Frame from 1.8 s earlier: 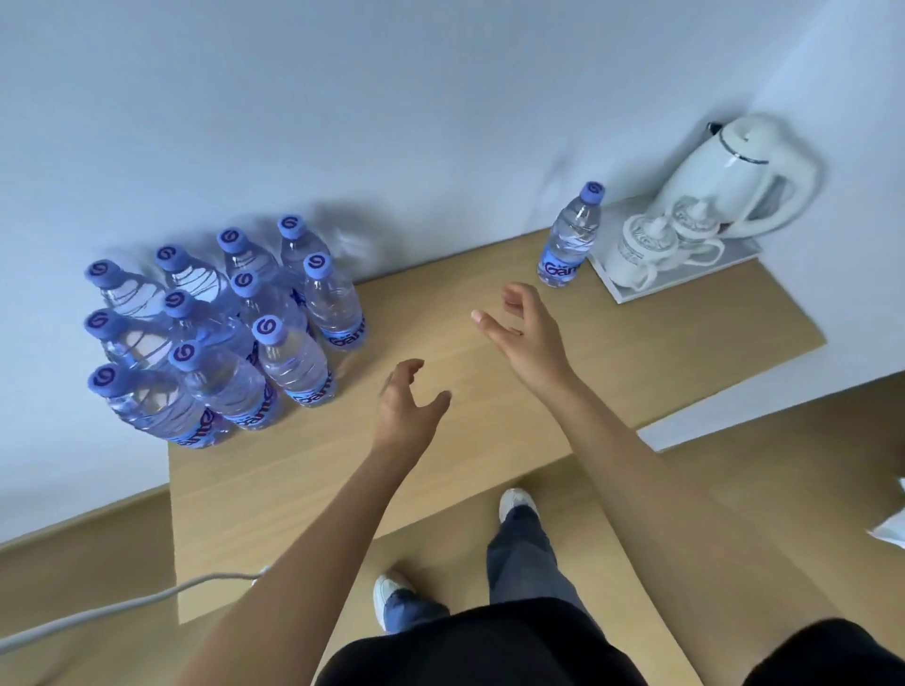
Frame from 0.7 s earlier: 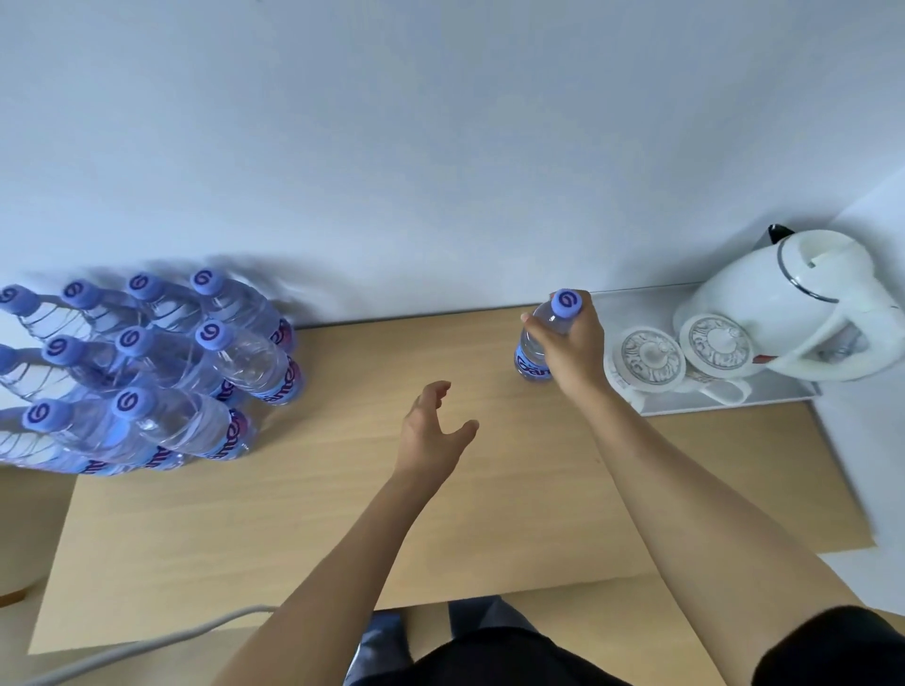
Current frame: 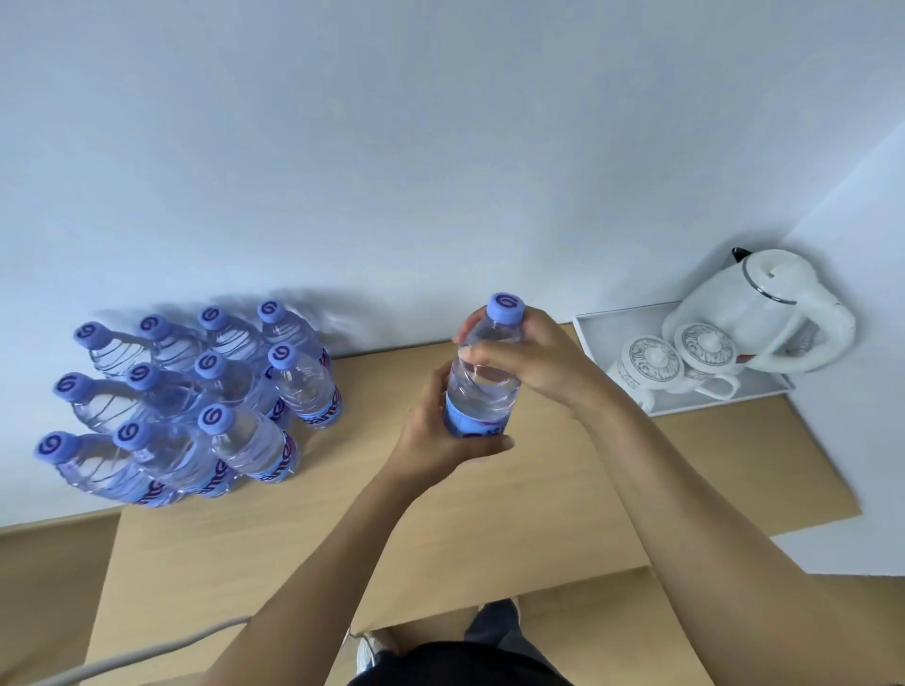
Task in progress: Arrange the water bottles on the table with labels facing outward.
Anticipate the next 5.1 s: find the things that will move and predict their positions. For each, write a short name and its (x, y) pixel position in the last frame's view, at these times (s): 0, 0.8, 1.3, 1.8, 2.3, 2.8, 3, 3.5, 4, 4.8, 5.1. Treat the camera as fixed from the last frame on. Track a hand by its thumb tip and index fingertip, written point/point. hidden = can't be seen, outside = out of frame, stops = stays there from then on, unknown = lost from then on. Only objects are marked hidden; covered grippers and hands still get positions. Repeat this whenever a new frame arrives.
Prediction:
clear water bottle with blue cap and label: (485, 372) (428, 337) (433, 341) (420, 321) (421, 317) (415, 313) (418, 316) (399, 298) (417, 302) (437, 305) (433, 308)
left hand: (510, 443)/(476, 373) (459, 426)/(422, 367) (455, 446)/(435, 381) (460, 411)/(421, 361) (461, 424)/(434, 372) (465, 410)/(412, 358) (462, 414)/(425, 355) (439, 391)/(399, 354) (454, 420)/(435, 362) (469, 439)/(453, 377) (468, 428)/(443, 385)
right hand: (464, 353)/(467, 351) (365, 292)/(403, 269) (373, 290)/(393, 274) (343, 269)/(392, 240) (353, 268)/(369, 246) (351, 267)/(380, 240) (356, 276)/(376, 250) (313, 255)/(368, 206) (360, 270)/(355, 215) (375, 263)/(388, 219) (366, 252)/(395, 213)

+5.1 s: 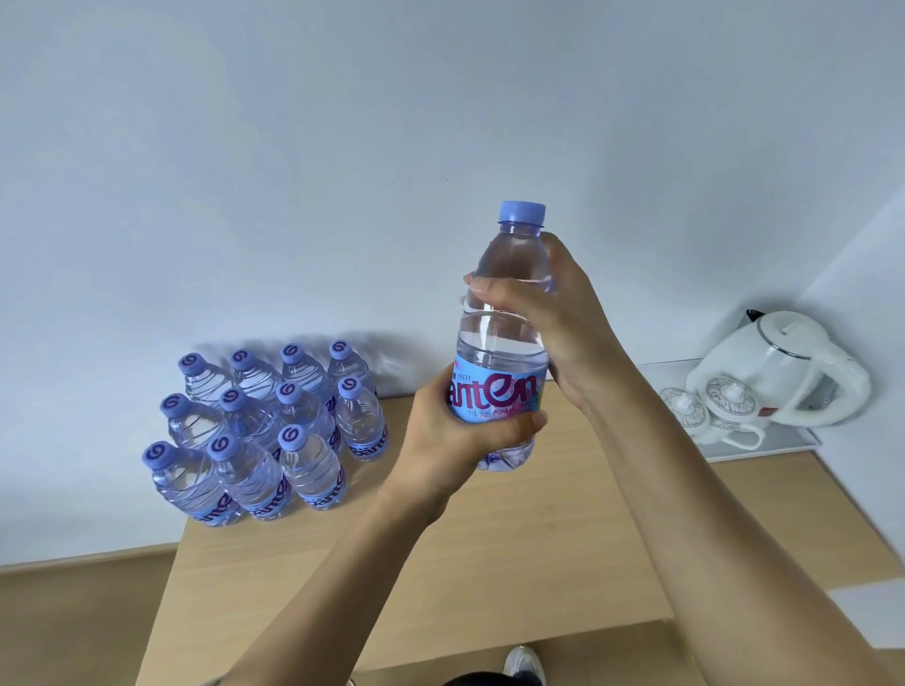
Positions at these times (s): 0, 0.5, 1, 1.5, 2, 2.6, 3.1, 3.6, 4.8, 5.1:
clear water bottle with blue cap and label: (503, 339) (502, 342) (494, 332) (477, 360) (427, 427) (387, 496) (383, 508) (382, 470) (383, 452) (384, 454)
left hand: (540, 424)/(515, 397) (546, 433)/(507, 380) (530, 421)/(501, 386) (511, 446)/(484, 403) (459, 497)/(431, 465) (408, 553)/(383, 502) (405, 549)/(376, 503) (400, 505)/(372, 477) (376, 513)/(352, 492) (280, 539)/(270, 533)
right hand: (476, 288)/(491, 265) (466, 308)/(490, 271) (463, 280)/(486, 250) (446, 316)/(463, 295) (405, 382)/(414, 377) (365, 500)/(378, 470) (360, 525)/(367, 476) (361, 484)/(369, 439) (365, 473)/(407, 412) (361, 491)/(388, 443)

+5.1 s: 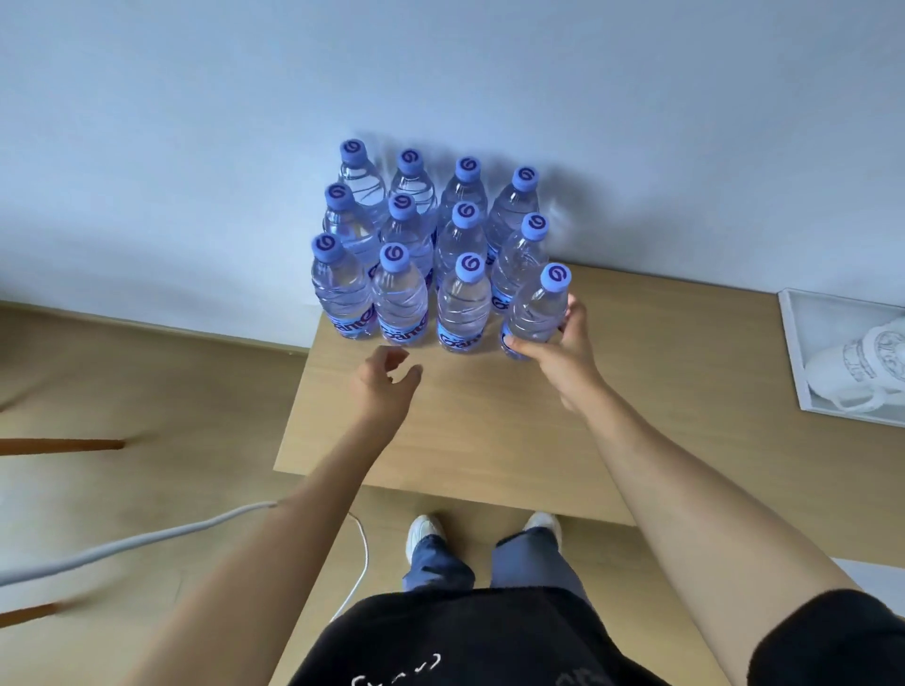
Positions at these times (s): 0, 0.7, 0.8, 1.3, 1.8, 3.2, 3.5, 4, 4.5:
clear water bottle with blue cap and label: (536, 313) (528, 313) (530, 309) (525, 310) (502, 310) stops
left hand: (417, 368)/(405, 359) (353, 333)/(299, 293) (359, 328)/(312, 286) (368, 324)/(335, 283) (368, 321)/(341, 287) (326, 270)/(327, 238) (329, 273)/(331, 242) (322, 254)/(332, 238) (335, 213)/(339, 199)
right hand: (507, 345)/(544, 303) (503, 348)/(529, 316) (503, 345)/(530, 312) (497, 346)/(519, 314) (473, 344)/(502, 312) (531, 314)/(522, 275) (518, 300)/(509, 272) (528, 288)/(517, 263) (524, 250)/(515, 234)

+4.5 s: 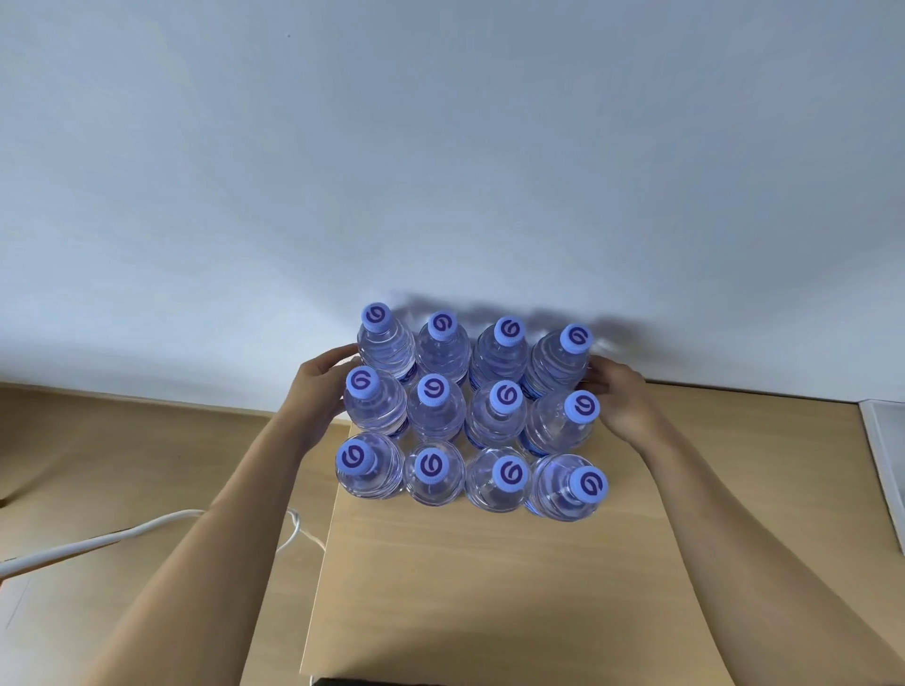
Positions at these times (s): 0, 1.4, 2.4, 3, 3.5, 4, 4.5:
clear water bottle with blue cap and label: (369, 464) (356, 502) stops
clear water bottle with blue cap and label: (434, 472) (434, 472) (434, 472) (432, 481) (427, 486) (435, 504) (435, 504)
left hand: (362, 368)/(365, 350) (366, 483)/(379, 450) (388, 487)/(398, 433) (429, 486)/(463, 461) (433, 482)/(472, 437) (508, 492)/(541, 475) (512, 491)/(539, 471)
right hand: (578, 397)/(565, 375) (379, 533)/(408, 495) (420, 512)/(434, 515) (413, 501)/(454, 498) (427, 509)/(459, 500) (469, 509)/(507, 502) (473, 505)/(509, 497)

